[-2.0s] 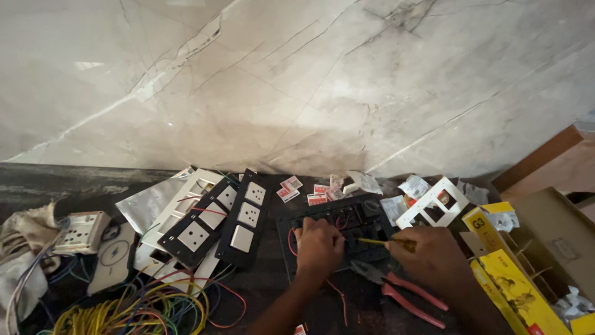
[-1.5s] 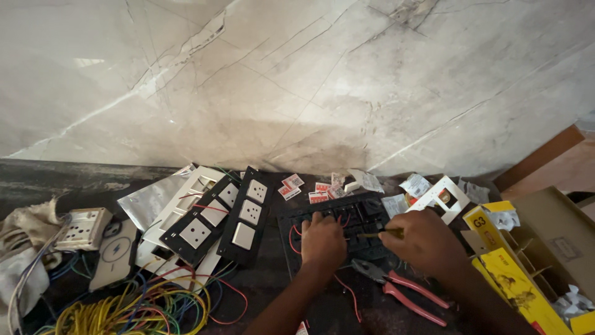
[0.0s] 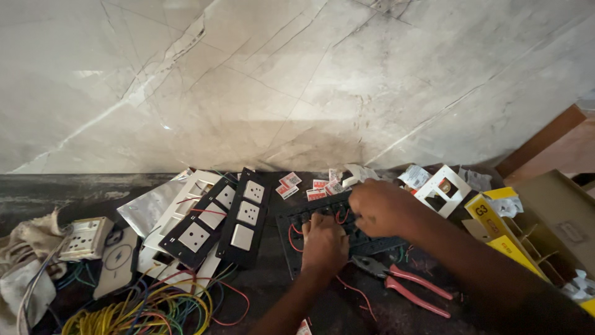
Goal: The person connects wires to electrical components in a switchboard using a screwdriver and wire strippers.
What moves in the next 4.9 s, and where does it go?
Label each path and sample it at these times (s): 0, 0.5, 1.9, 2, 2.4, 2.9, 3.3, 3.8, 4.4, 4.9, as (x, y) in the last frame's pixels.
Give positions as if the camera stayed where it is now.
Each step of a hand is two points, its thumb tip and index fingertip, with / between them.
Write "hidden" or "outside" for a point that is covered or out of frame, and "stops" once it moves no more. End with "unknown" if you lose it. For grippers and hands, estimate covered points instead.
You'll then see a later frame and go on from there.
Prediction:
right hand: (360, 225)/(364, 215) (361, 231)/(366, 217) (360, 226)/(358, 215) (365, 225)/(366, 218) (362, 231)/(370, 220) (360, 226)/(361, 221) (354, 227)/(354, 223) (356, 225)/(361, 220) (366, 231)/(372, 224) (361, 223)/(365, 218)

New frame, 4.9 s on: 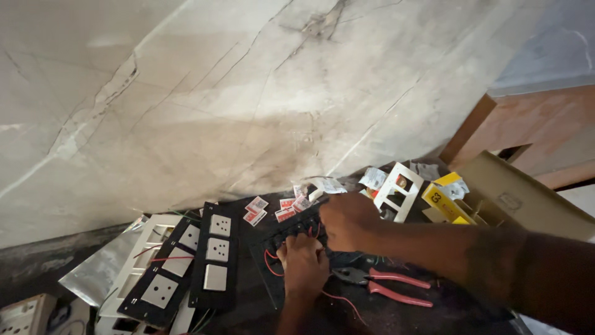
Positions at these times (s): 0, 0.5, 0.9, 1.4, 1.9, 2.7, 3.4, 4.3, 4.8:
yellow screwdriver: hidden hidden hidden (340, 277) (325, 290) (352, 296) stops
red-handled pliers: (372, 280) (372, 280) (372, 280) (372, 280) (372, 280) (376, 281) (379, 276) (365, 261) (365, 265)
long red wire: (343, 299) (344, 300) (344, 301) (324, 303) (305, 251) (338, 252) (338, 247) (338, 252) (339, 252)
left hand: (321, 251)/(319, 250) (321, 252)/(318, 250) (320, 253)/(318, 251) (310, 254)/(308, 251) (301, 260)/(298, 253) (342, 260)/(333, 261) (335, 256)/(335, 250) (333, 258)/(332, 256) (338, 254)/(335, 254)
right hand: (333, 234)/(336, 228) (344, 241)/(346, 236) (336, 240)/(336, 231) (351, 283)/(359, 278) (329, 299)/(325, 285) (363, 261)/(365, 250) (392, 294)/(388, 285) (377, 290)/(373, 291) (375, 292)/(371, 293)

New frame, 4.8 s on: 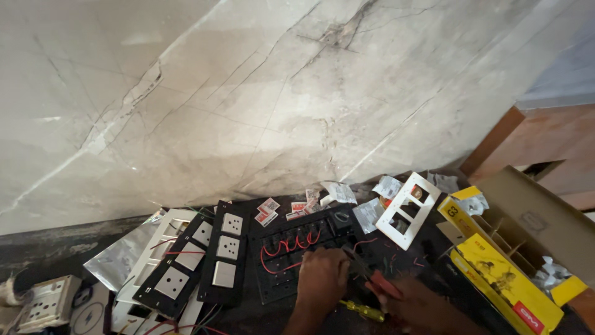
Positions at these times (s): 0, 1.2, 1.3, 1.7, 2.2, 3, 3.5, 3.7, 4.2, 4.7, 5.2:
red-handled pliers: (373, 278) (373, 279) (372, 278) (370, 277) (375, 274) (371, 278) (369, 278) (371, 280) (363, 275) (375, 274) (385, 298)
long red wire: (349, 261) (345, 260) (346, 258) (344, 254) (343, 251) (300, 266) (296, 267) (300, 268) (294, 271) (288, 274) (288, 272)
left hand: (347, 262)/(344, 262) (342, 256)/(344, 259) (342, 255)/(343, 259) (341, 253)/(342, 256) (342, 250)/(341, 260) (344, 262)/(344, 263) (342, 265)/(342, 265) (352, 266)/(345, 264) (337, 256)/(332, 261) (331, 246)/(318, 263) (337, 261)/(333, 261)
right hand: (384, 305)/(379, 305) (376, 300)/(387, 314) (378, 302)/(387, 316) (371, 294)/(378, 311) (370, 291)/(371, 291) (372, 297)/(370, 291) (372, 298)/(378, 291) (373, 297)/(377, 292) (363, 289)/(375, 301) (364, 271)/(361, 289) (389, 304)/(390, 290)

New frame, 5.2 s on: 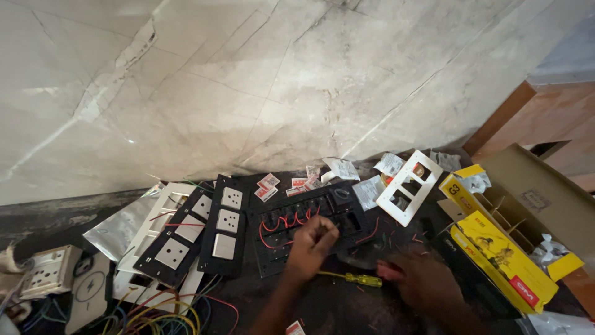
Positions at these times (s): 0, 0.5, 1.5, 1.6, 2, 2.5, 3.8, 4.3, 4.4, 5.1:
red-handled pliers: (384, 268) (378, 271) (374, 270) (374, 270) (376, 269) (389, 263) (370, 240) (373, 244) (370, 243) (384, 253)
short red wire piece: (372, 233) (372, 233) (353, 232) (352, 230) (331, 215) (333, 220) (355, 207) (348, 210) (346, 210) (330, 206)
left hand: (337, 233)/(333, 234) (344, 248)/(343, 238) (348, 236)/(342, 227) (346, 230)/(345, 227) (299, 197)/(304, 207) (327, 221)/(334, 217) (346, 214)/(342, 212) (364, 245)/(339, 235) (358, 237)/(335, 237) (323, 216)/(325, 217)
right hand: (387, 274)/(389, 261) (384, 295)/(383, 258) (352, 241)/(348, 237) (352, 243)/(349, 237) (376, 288)/(374, 258) (391, 278)/(389, 265) (367, 254)/(369, 250) (366, 258)/(372, 263) (366, 256)/(378, 261) (382, 265)/(393, 258)

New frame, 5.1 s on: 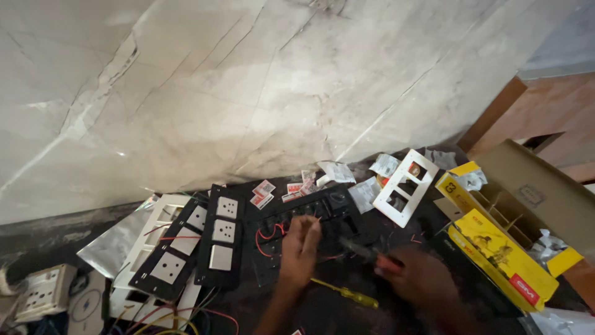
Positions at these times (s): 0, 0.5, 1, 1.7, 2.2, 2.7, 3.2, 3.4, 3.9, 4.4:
red-handled pliers: (378, 260) (370, 270) stops
long red wire: (327, 258) (327, 258) (329, 254) (286, 252) (286, 253) (296, 244) (287, 250) stops
short red wire piece: (315, 221) (327, 234) (336, 248) (338, 252) (338, 251) (338, 253) (336, 254) (332, 254) (336, 255) (340, 253)
left hand: (316, 224)/(317, 226) (325, 234)/(324, 234) (328, 246)/(331, 245) (333, 253)/(336, 254) (333, 253)/(335, 254) (324, 254)/(330, 250) (331, 254)/(329, 254) (320, 254)/(328, 250) (328, 253)/(330, 254) (330, 250)/(332, 250)
right hand: (377, 272)/(389, 264) (365, 282)/(366, 259) (343, 257)/(343, 252) (344, 256)/(343, 252) (345, 253)/(338, 255) (343, 251)/(344, 258) (344, 257)/(345, 255) (342, 255)/(339, 267) (342, 264)/(345, 259) (344, 262)/(348, 249)

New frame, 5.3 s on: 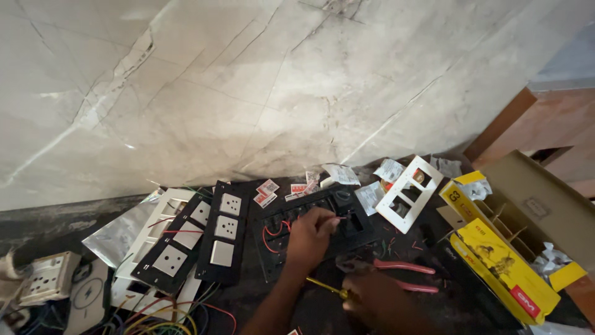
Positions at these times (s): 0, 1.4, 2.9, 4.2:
yellow screwdriver: (338, 292) (350, 217) (337, 224) (336, 226)
right hand: (350, 311)/(350, 293) (350, 215)/(356, 207) (342, 219)/(346, 213) (344, 215)/(348, 211)

